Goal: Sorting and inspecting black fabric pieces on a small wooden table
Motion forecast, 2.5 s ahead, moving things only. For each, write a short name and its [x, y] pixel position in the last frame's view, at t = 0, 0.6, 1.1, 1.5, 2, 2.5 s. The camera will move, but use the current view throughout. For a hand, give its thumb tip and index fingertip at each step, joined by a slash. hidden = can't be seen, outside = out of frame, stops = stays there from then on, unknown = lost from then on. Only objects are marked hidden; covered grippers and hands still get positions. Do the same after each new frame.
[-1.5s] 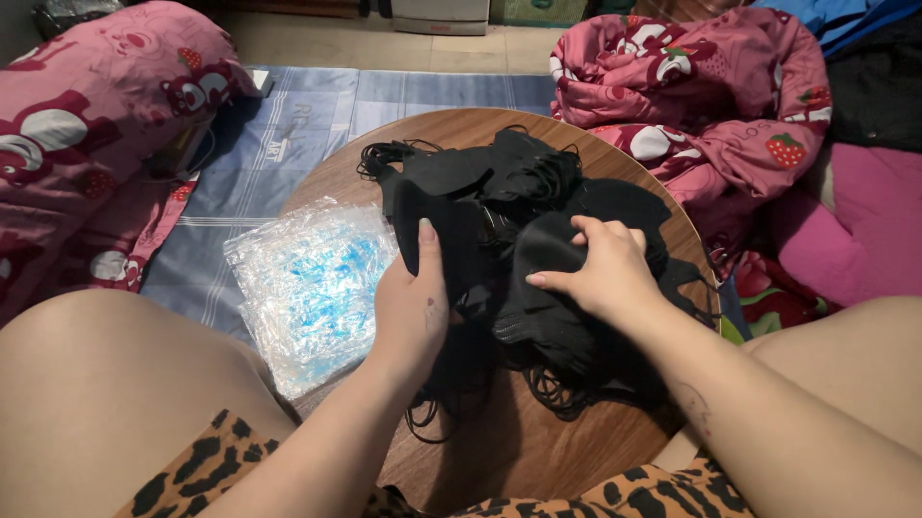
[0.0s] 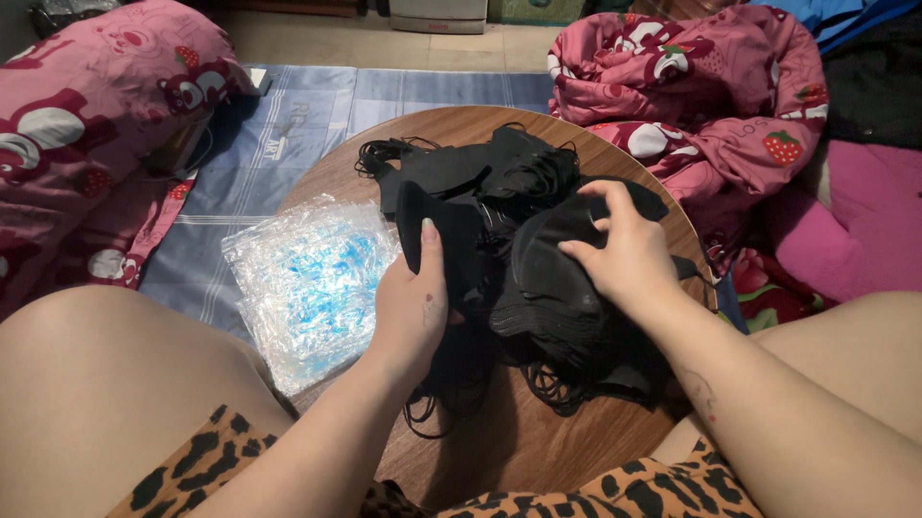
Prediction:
stack of black fabric masks: [447, 248] [455, 254] [487, 269] stops
single black fabric mask: [556, 256] [530, 240] [521, 276] [524, 280] hidden hidden
left hand: [426, 221]/[455, 275] [467, 215]/[499, 265] [528, 247]/[526, 290] [525, 252]/[523, 300] [500, 283]/[495, 275] [501, 283]/[491, 281]
right hand: [566, 247]/[588, 196] [554, 201]/[563, 175] [513, 230]/[510, 202] [515, 232]/[508, 209] [485, 233]/[497, 201] [489, 236]/[490, 214]

